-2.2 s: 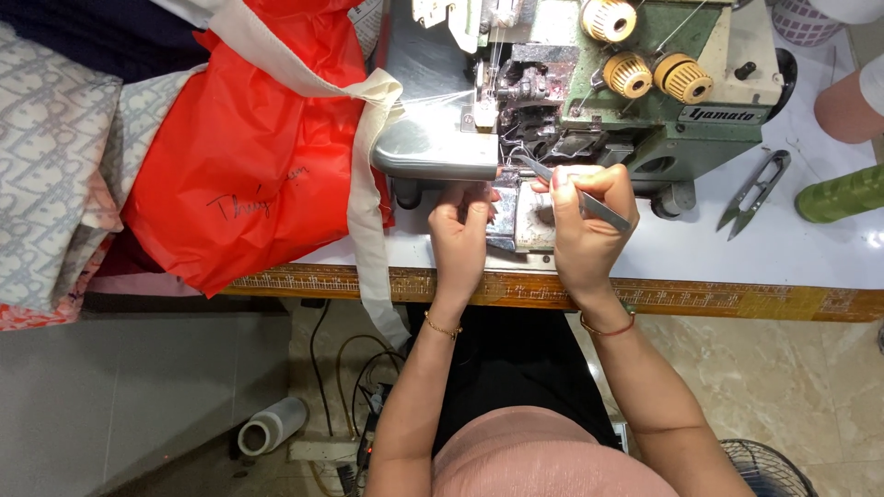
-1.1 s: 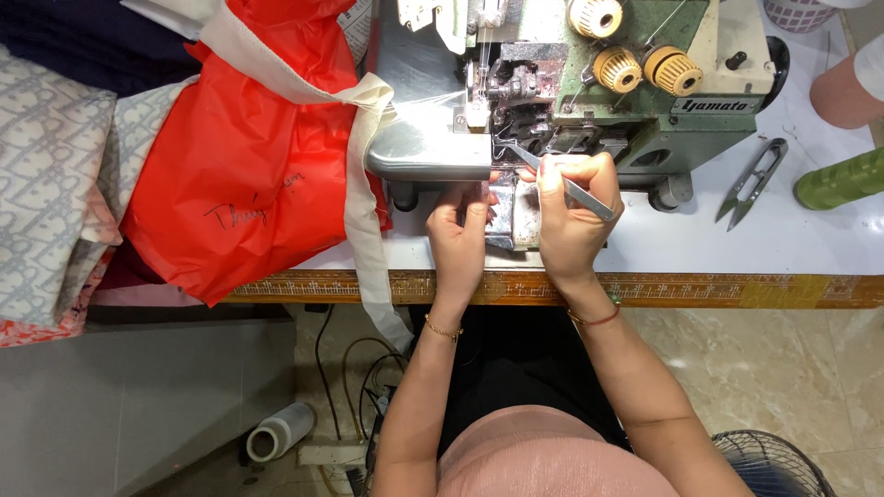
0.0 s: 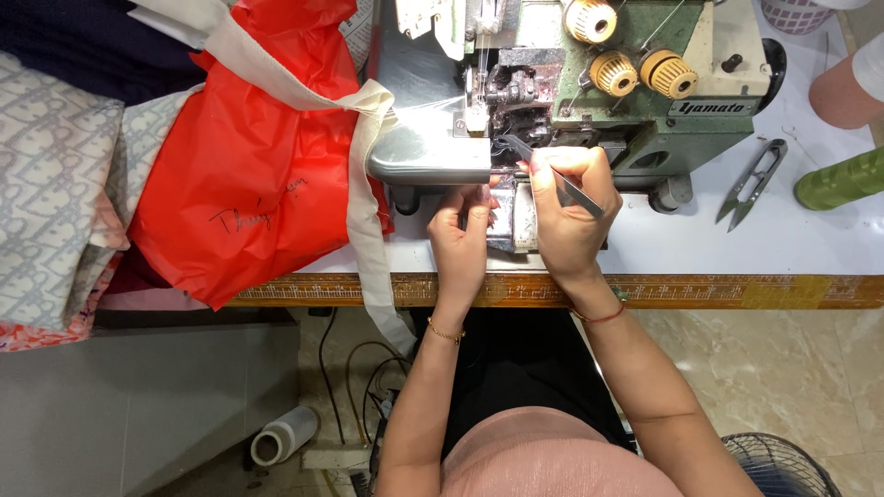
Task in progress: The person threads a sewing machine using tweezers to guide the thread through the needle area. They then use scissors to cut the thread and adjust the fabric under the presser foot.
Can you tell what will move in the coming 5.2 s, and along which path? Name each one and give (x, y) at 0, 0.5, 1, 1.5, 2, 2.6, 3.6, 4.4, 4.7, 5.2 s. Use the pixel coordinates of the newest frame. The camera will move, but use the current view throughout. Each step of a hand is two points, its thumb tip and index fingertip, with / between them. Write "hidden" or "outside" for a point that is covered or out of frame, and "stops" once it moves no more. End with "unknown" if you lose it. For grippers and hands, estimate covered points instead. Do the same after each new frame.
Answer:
metal tweezers: (555, 177) (589, 220) (589, 212) hidden hidden hidden hidden hidden hidden (745, 104)
white sewing thread: (497, 149) (492, 153) (492, 154) (495, 163) (501, 168) (493, 162) (487, 149) (496, 148) (499, 146) (514, 154)
black handwheel: (773, 72) (773, 72) (773, 72) (773, 72) (737, 59) (730, 51) (730, 44) (741, 37) (756, 35) (807, 30)
left hand: (485, 195)/(493, 181) (501, 203)/(484, 179) (509, 181)/(504, 176) (504, 203)/(509, 214) (526, 217)/(531, 230) (524, 213)/(532, 223) (533, 213)/(536, 219) (541, 216)/(543, 225) (544, 217)/(543, 227) (568, 240)/(560, 241)
right hand: (537, 159)/(550, 164) (573, 200)/(592, 208) (579, 198)/(591, 206) (867, 104)/(833, 98) (760, 19)/(754, 53) outside/(746, 35) (746, 17)/(740, 52) (758, 11)/(748, 48) (766, 33)/(754, 73) (756, 82)/(760, 90)

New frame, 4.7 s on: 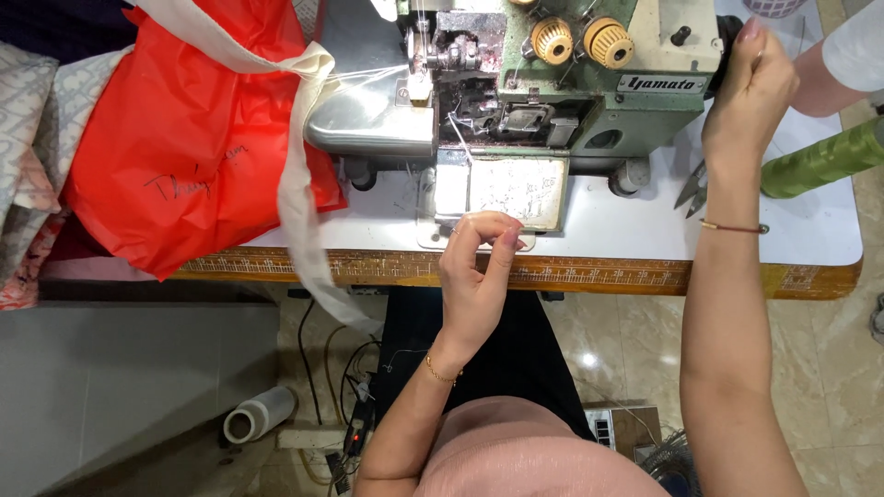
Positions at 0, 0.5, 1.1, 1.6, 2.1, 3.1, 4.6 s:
metal tweezers: hidden (729, 115) (640, 224) (550, 333) (548, 331) (585, 312) (563, 293)
white sewing thread: (468, 156) (482, 166) (487, 183) (463, 199) (485, 215) (494, 197) (490, 164)
black handwheel: (725, 51) (755, 58) stops
left hand: (513, 230)/(513, 240) (534, 255)/(527, 256) (474, 239)/(464, 212) (452, 258)/(449, 258) (511, 290)/(500, 295) (532, 270)/(521, 252) (509, 243)/(500, 238)
right hand: (755, 40)/(744, 80) (741, 93)/(745, 100) (507, 291)/(513, 294) (505, 338)/(493, 307) (501, 297)/(502, 289) (537, 273)/(540, 262) (520, 257)/(515, 249)

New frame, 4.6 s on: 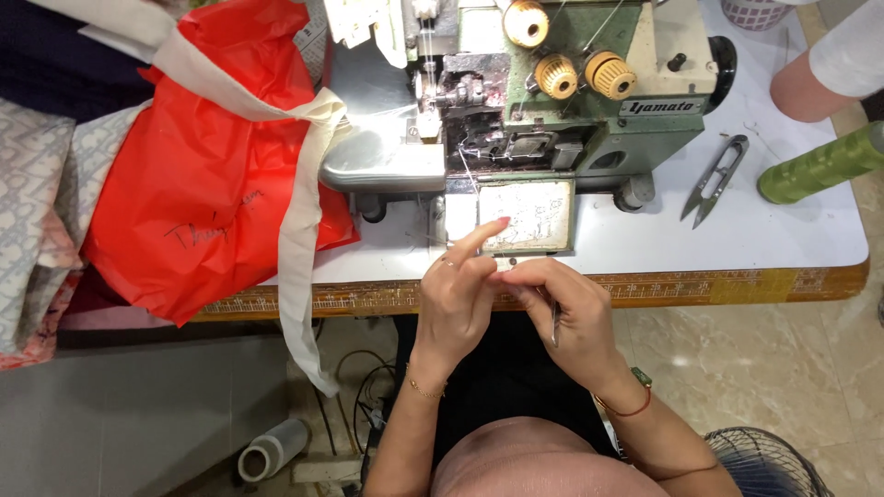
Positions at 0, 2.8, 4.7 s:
metal tweezers: (555, 315) hidden (800, 177)
white sewing thread: (477, 193) (498, 176) (519, 185)
left hand: (500, 268)/(491, 264) (534, 223)/(532, 227) (572, 259)/(571, 259)

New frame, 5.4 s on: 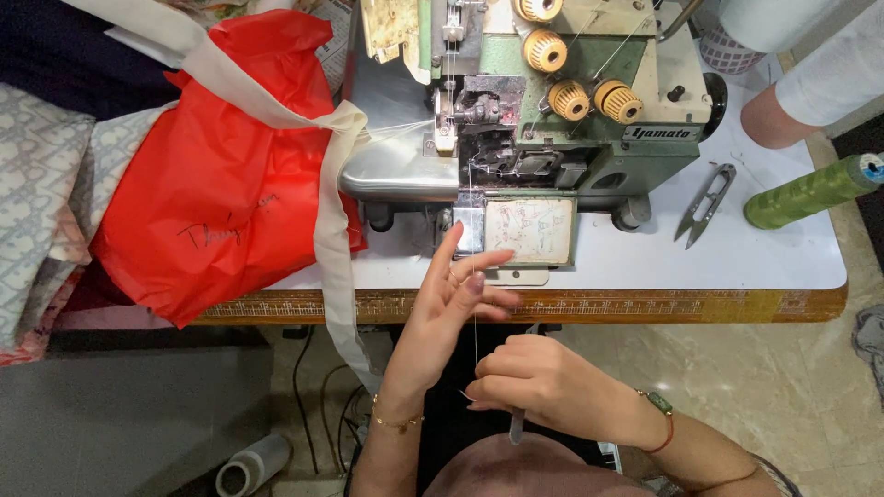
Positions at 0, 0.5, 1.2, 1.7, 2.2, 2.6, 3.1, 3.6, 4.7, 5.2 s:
metal tweezers: (522, 400) (548, 317) (564, 294) (568, 303) (554, 267) (562, 259) (611, 265) (560, 253) (552, 216) (576, 260)
white sewing thread: (474, 269) (467, 234) (476, 210) (479, 232) (492, 233) (471, 206) (466, 220) (474, 214) (490, 217) (465, 200)
left hand: (468, 273)/(455, 224) (464, 289)/(452, 290) (511, 270)/(498, 268) (521, 294)/(520, 281) (502, 246)/(495, 261) (475, 225)/(471, 264) (446, 222)/(464, 265) (476, 235)/(485, 275) (496, 246)/(497, 243) (467, 222)/(459, 229)
right hand: (484, 414)/(478, 396) (501, 297)/(497, 260) (515, 278)/(516, 275) (521, 293)/(526, 296) (516, 250)/(515, 267) (559, 231)/(531, 255) (637, 246)/(568, 260) (508, 243)/(509, 245) (509, 207)/(517, 212) (606, 250)/(561, 221)

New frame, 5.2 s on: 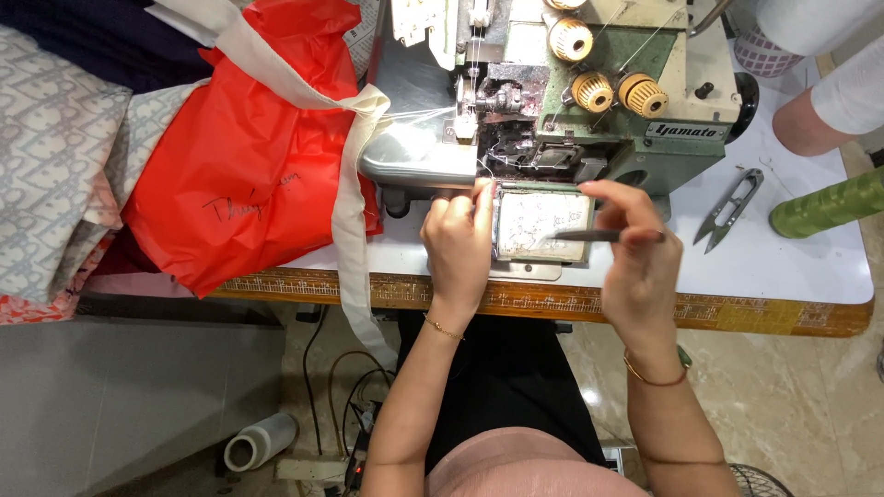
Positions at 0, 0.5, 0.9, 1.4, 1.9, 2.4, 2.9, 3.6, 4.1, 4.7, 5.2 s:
metal tweezers: (605, 236) (607, 215) (571, 198) (560, 196) (559, 197) (560, 197) (566, 198) (561, 174) (559, 195) (554, 216) (479, 232)
white sewing thread: (489, 168) (492, 174) (492, 176) (493, 180) (495, 180) (495, 180) (499, 175) (497, 156) (502, 170) (490, 197) (451, 220)
left hand: (489, 191)/(480, 198) (496, 203)/(485, 196) (497, 204)/(491, 190) (498, 207)/(492, 189) (499, 206)/(493, 188) (500, 206)/(493, 189) (501, 205)/(494, 189) (514, 215)/(496, 200) (508, 213)/(499, 206) (484, 249)/(469, 238) (406, 247)/(380, 235)
right hand: (640, 227)/(591, 195) (580, 218)/(587, 204) (554, 194)/(569, 192) (541, 190)/(553, 193) (542, 191)/(555, 196) (542, 195)/(554, 198) (547, 190)/(558, 198) (539, 161)/(552, 173) (541, 188)/(554, 193) (529, 212)/(542, 212) (454, 232)/(466, 225)

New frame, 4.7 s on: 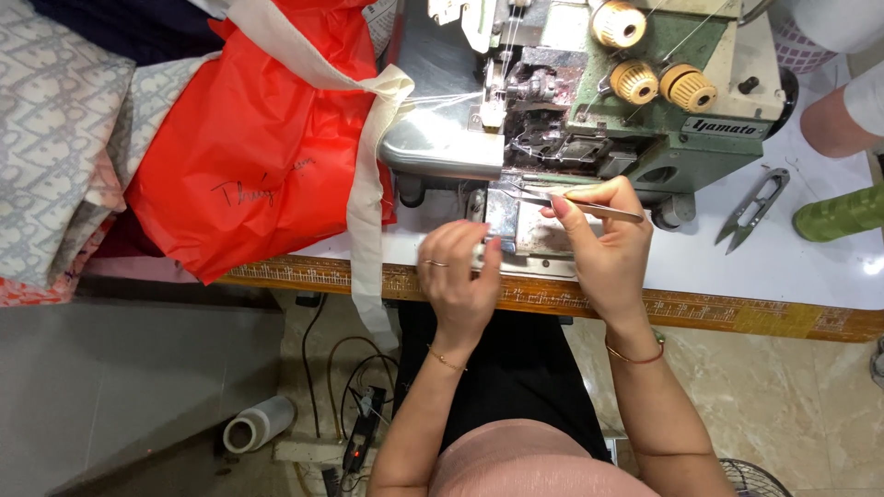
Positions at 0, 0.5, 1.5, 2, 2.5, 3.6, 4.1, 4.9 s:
metal tweezers: (580, 207) (500, 219) (524, 223) (586, 181) (584, 178) (576, 174) (576, 162) (499, 229)
white sewing thread: (514, 184) (468, 206) (452, 207) (513, 148) (517, 143) (515, 138) (517, 131) (518, 143)
left hand: (503, 238)/(489, 225) (421, 230)/(395, 217) (430, 230)/(406, 215) (436, 232)/(416, 218) (440, 232)/(420, 218) (441, 232)/(424, 217) stops
right hand: (554, 202)/(568, 202) (473, 217)/(487, 211) (505, 215)/(513, 219) (572, 166)/(590, 176) (567, 160)/(585, 171) (560, 156)/(576, 169) (560, 145)/(574, 159) (516, 223)/(490, 180)

